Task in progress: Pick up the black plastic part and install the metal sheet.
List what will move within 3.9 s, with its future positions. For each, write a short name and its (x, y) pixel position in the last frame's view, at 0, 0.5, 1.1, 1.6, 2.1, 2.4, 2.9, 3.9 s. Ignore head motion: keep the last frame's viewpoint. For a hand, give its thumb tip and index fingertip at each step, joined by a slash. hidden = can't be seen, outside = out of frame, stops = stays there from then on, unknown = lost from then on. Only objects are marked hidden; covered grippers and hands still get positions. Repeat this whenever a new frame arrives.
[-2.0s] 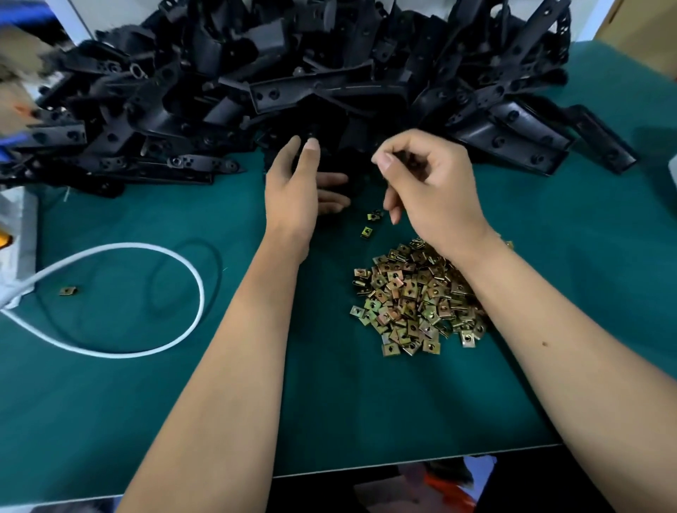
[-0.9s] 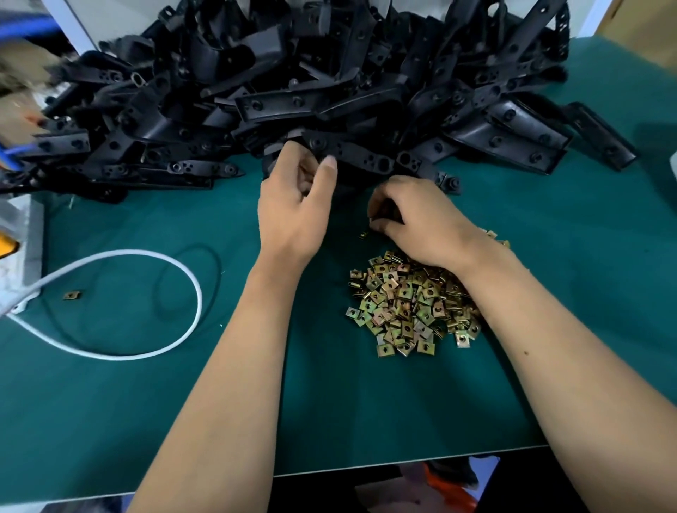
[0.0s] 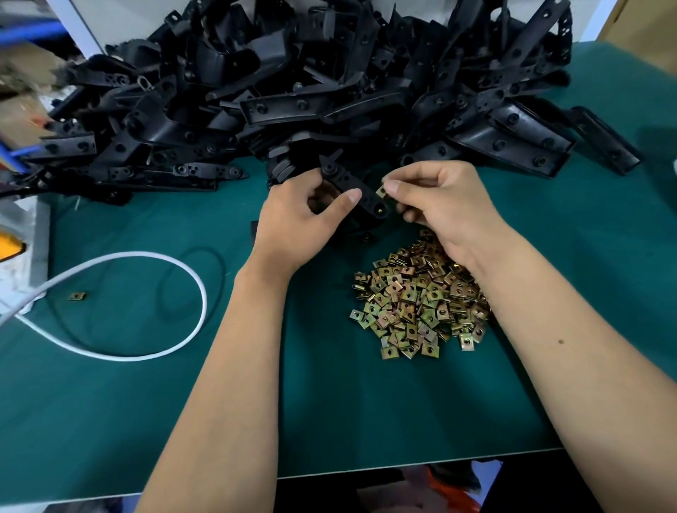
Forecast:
black plastic bracket: (347, 185) (348, 186) (349, 185) (347, 180) (345, 177) (344, 177) (352, 184) (372, 201)
small brass metal clip: (381, 193) (376, 197) (374, 204) (368, 192) (365, 187) (365, 187) (374, 199) (391, 221)
left hand: (355, 188)/(330, 207) (357, 189)/(327, 211) (361, 190)/(338, 204) (353, 182)/(328, 208) (349, 179)/(324, 207) (346, 179)/(315, 200) (358, 186)/(333, 199) (365, 192)/(339, 216)
right hand: (387, 189)/(384, 185) (378, 191)/(379, 185) (378, 200)/(374, 180) (392, 173)/(383, 161) (383, 216)/(382, 204) (381, 218)/(374, 211) (388, 190)/(388, 168) (374, 181)/(379, 180)

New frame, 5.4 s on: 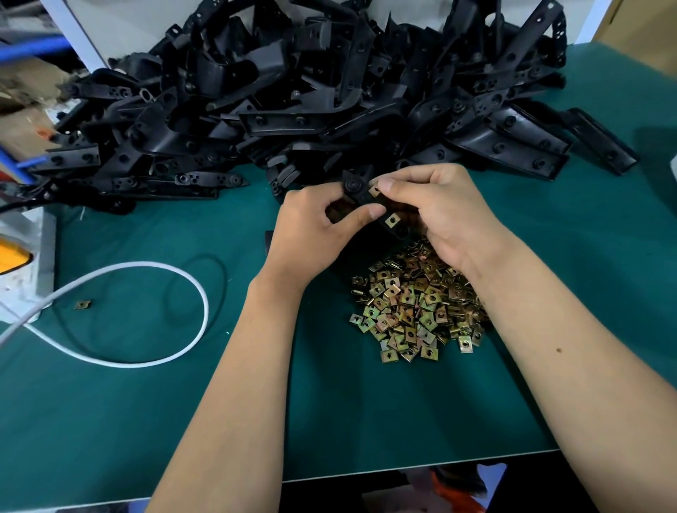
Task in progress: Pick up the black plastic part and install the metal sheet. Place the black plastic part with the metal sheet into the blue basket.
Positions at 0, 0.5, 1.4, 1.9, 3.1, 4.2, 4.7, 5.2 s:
black plastic bracket: (367, 199) (367, 197) (365, 197) (366, 200) (354, 201) outside outside outside
small brass metal clip: (392, 220) (393, 218) (392, 218) (394, 221) hidden outside hidden hidden
small brass metal clip: (374, 191) (385, 181) (374, 187) (373, 193) (349, 183) outside hidden hidden
left hand: (378, 203)/(373, 194) (378, 200)/(365, 206) (375, 200)/(368, 198) (379, 203)/(368, 204) (357, 187)/(331, 174) outside outside outside
right hand: (381, 186)/(374, 185) (389, 174)/(383, 177) (382, 190)/(376, 177) (380, 184)/(378, 165) (372, 184)/(371, 183) outside outside outside

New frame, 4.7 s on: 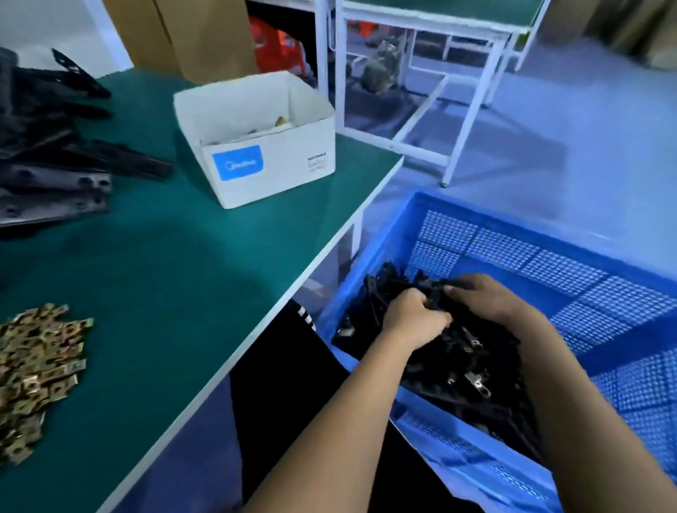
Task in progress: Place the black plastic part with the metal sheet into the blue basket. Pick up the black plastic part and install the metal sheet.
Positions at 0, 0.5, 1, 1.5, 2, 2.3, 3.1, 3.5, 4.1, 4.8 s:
black plastic bracket: (436, 299) (452, 309) hidden hidden hidden hidden hidden hidden hidden hidden
left hand: (451, 318)/(436, 318) (438, 286)/(434, 275) (212, 211)/(216, 193) outside outside outside outside outside outside outside
right hand: (445, 291)/(449, 298) (451, 262)/(451, 259) (233, 192)/(223, 200) outside outside outside outside outside outside outside

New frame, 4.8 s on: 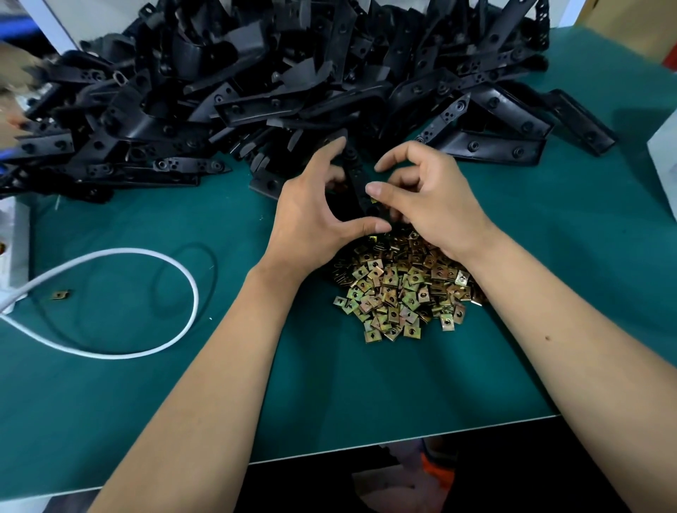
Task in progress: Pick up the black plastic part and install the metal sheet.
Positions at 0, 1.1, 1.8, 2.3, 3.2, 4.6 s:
black plastic bracket: (352, 188) (342, 184) (309, 178) (305, 177) (318, 180) (369, 190)
small brass metal clip: (374, 199) (361, 190) (328, 179) (324, 178) (337, 181) (385, 206)
small brass metal clip: hidden hidden hidden hidden (381, 203) (389, 172)
left hand: (391, 221)/(338, 139) (387, 206)/(321, 135) (351, 185)/(277, 134) (345, 182)/(272, 137) (360, 188)/(293, 138) (402, 233)/(364, 142)
right hand: (367, 186)/(379, 172) (376, 175)/(364, 194) (361, 205)/(359, 194) (335, 264)/(336, 259) (374, 184)/(379, 188) (391, 158)/(389, 177)

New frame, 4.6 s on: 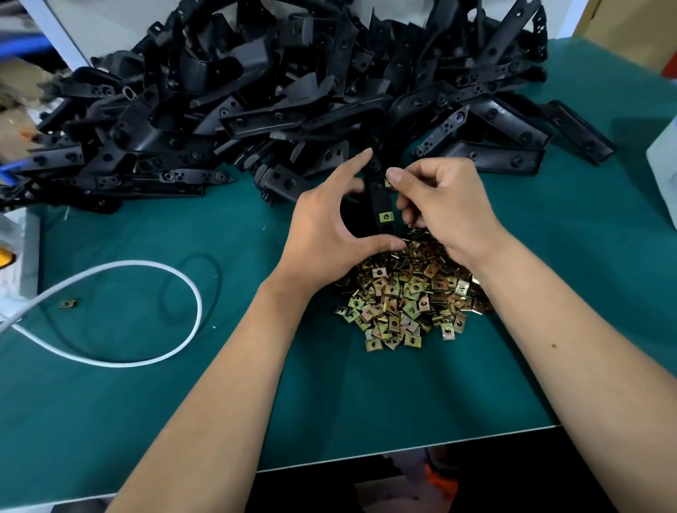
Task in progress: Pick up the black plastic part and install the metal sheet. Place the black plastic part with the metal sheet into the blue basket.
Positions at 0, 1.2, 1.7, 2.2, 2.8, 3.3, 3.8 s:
black plastic bracket: (370, 201) (372, 203) (374, 206) (373, 208) (352, 192) (527, 179) outside
small brass metal clip: (386, 217) (388, 216) (390, 220) (390, 219) (368, 200) hidden hidden
small brass metal clip: (389, 183) (385, 183) (388, 186) (382, 187) (352, 173) hidden hidden
left hand: (403, 243)/(365, 154) (402, 248)/(363, 159) (405, 250)/(365, 158) (409, 247)/(361, 157) (389, 218)/(319, 154) (503, 198)/(515, 117) outside
right hand: (391, 170)/(390, 188) (391, 173)/(388, 188) (393, 185)/(392, 193) (387, 184)/(387, 195) (375, 190)/(375, 217) (530, 180)/(533, 164) outside

